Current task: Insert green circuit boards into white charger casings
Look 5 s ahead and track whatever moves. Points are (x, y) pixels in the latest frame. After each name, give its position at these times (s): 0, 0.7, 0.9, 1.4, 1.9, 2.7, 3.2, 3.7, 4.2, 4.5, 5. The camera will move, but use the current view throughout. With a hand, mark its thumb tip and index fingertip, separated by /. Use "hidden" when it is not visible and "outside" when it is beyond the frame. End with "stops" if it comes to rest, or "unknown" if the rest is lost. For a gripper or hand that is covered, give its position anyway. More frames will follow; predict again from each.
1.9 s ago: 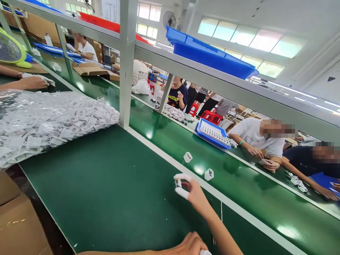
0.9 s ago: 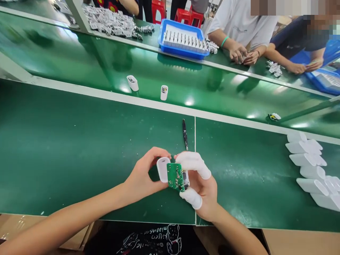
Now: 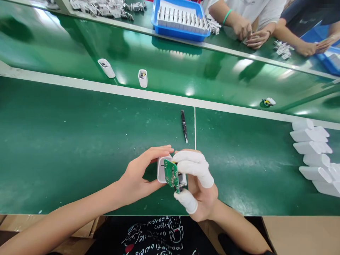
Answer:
white charger casing: (164, 169) (161, 171) (161, 171) (160, 169) (160, 170) (163, 165) (166, 168) (156, 165) (162, 166) stops
green circuit board: (173, 174) (165, 176) (165, 176) (166, 175) (164, 174) (164, 166) (167, 169) (157, 165) (162, 167) stops
left hand: (170, 174)/(172, 154) (166, 174)/(168, 157) (166, 173)/(169, 157) (164, 173)/(169, 155) (166, 172)/(169, 155) (168, 168)/(167, 151) (171, 172)/(171, 158) (172, 164)/(159, 157) (163, 168)/(162, 160) stops
right hand: (177, 192)/(176, 170) (166, 188)/(164, 175) (167, 189)/(164, 176) (163, 188)/(165, 175) (162, 185)/(161, 174) (155, 185)/(170, 142) (158, 187)/(161, 150) (155, 178)/(163, 156) (163, 169)/(156, 163) (164, 170)/(154, 164) (162, 170)/(158, 162)

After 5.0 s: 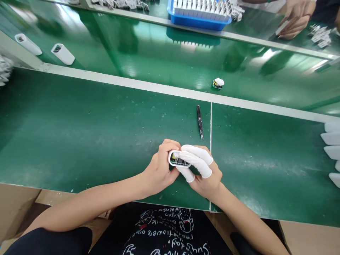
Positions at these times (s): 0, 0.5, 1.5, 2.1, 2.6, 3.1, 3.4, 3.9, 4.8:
white charger casing: (180, 159) (179, 160) (181, 163) (182, 164) (185, 159) (181, 152) (169, 138) (187, 159) (194, 145)
green circuit board: (180, 160) (179, 161) (181, 164) (182, 165) (185, 159) (182, 153) (172, 138) (194, 161) (199, 147)
black tweezers: (200, 121) (200, 121) (231, 131) (187, 120) (187, 120) (187, 122) hidden hidden hidden
green circuit board: (218, 84) (218, 84) (218, 84) (218, 84) (177, 104) (158, 114) stops
left hand: (180, 160)/(181, 154) (186, 163)/(180, 158) (188, 168)/(185, 158) (187, 169)/(184, 157) (191, 171)/(187, 151) (193, 167)/(190, 146) (179, 156)/(180, 136) unknown
right hand: (181, 163)/(180, 155) (197, 155)/(197, 142) (215, 146)/(217, 135) (194, 132)/(189, 133) unknown

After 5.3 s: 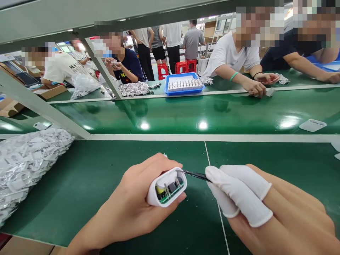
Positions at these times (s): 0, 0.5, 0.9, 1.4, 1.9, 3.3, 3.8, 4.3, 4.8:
white charger casing: (167, 188) (171, 196) (176, 203) (180, 208) (178, 199) (180, 184) (182, 192) (185, 185) (175, 168)
green circuit board: (170, 189) (173, 197) (178, 204) (183, 209) (181, 199) (183, 187) (184, 194) (186, 185) (180, 172)
black tweezers: (200, 176) (197, 184) (196, 188) (194, 192) (200, 187) (195, 217) (200, 249) hidden (194, 219)
left hand: (178, 189)/(182, 176) (183, 203)/(189, 188) (189, 219)/(193, 198) (200, 240)/(192, 213) (185, 203)/(193, 192) (184, 192)/(183, 182) (188, 198)/(186, 185) (195, 199)/(187, 180) (178, 169)/(176, 154)
right hand: (224, 183)/(212, 172) (227, 196)/(210, 189) (230, 204)/(208, 182) (229, 204)/(203, 195) (215, 196)/(205, 184) (195, 182)/(174, 185) (184, 193)/(174, 190) (193, 202)/(191, 169) (186, 185)/(179, 150)

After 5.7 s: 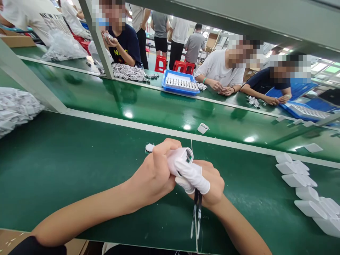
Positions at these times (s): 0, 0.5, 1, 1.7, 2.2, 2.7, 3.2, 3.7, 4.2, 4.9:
white charger casing: (180, 160) (182, 163) (182, 158) (164, 118) (155, 119) (147, 120) (130, 115) (108, 110) stops
green circuit board: (183, 164) (185, 165) (188, 161) (163, 118) hidden hidden hidden (103, 107) stops
black tweezers: (197, 211) (239, 191) (195, 190) (195, 190) (194, 193) stops
green circuit board: (150, 148) (150, 148) (150, 148) (150, 148) (150, 148) (150, 148) (150, 148) (150, 151) (156, 145) (233, 205)
white charger casing: (311, 209) (311, 209) (311, 209) (311, 209) (322, 214) (242, 192) (164, 171) (127, 154) (106, 147) (170, 165)
left hand: (174, 167)/(179, 153) (175, 158)/(182, 144) (175, 155)/(183, 149) (168, 116)/(165, 115) unknown
right hand: (185, 176)/(171, 167) (211, 173)/(197, 157) (185, 161)/(186, 149) (204, 188)/(201, 190) (312, 211)/(321, 221) unknown

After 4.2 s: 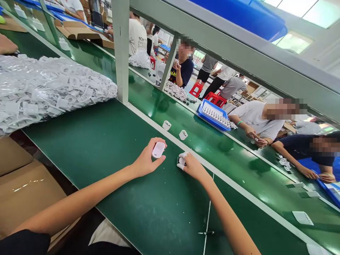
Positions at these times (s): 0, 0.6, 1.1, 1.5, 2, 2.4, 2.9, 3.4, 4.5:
green circuit board: (181, 161) outside (269, 245) (246, 228) (244, 221) (239, 215) (223, 185) (226, 198) (222, 196)
white charger casing: (158, 149) (274, 213) (290, 224) (277, 217) (276, 217) (276, 215) (250, 193) (267, 208) (248, 200)
left hand: (165, 156)/(165, 145) (229, 200)/(278, 185) (239, 214)/(285, 203) (234, 213)/(278, 198) (236, 212)/(277, 196) (235, 211)/(279, 197) (228, 188)/(255, 180) (243, 208)/(261, 198) (222, 197)/(248, 184)
right hand: (176, 163)/(177, 159) outside unknown

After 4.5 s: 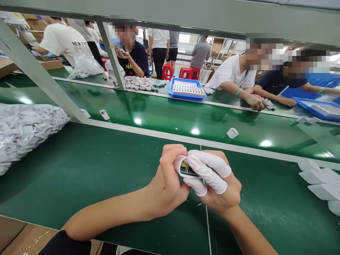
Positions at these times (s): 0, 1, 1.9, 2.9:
green circuit board: (188, 169) (191, 163) (194, 169) (194, 184)
white charger casing: (186, 167) (190, 162) (189, 168) (190, 182)
left hand: (187, 169)/(188, 150) (190, 164)/(195, 151) (183, 172)/(196, 153) (181, 185)/(207, 161)
right hand: (188, 170)/(190, 157) (188, 167)/(191, 156) (203, 162)/(195, 166) (197, 173)/(200, 182)

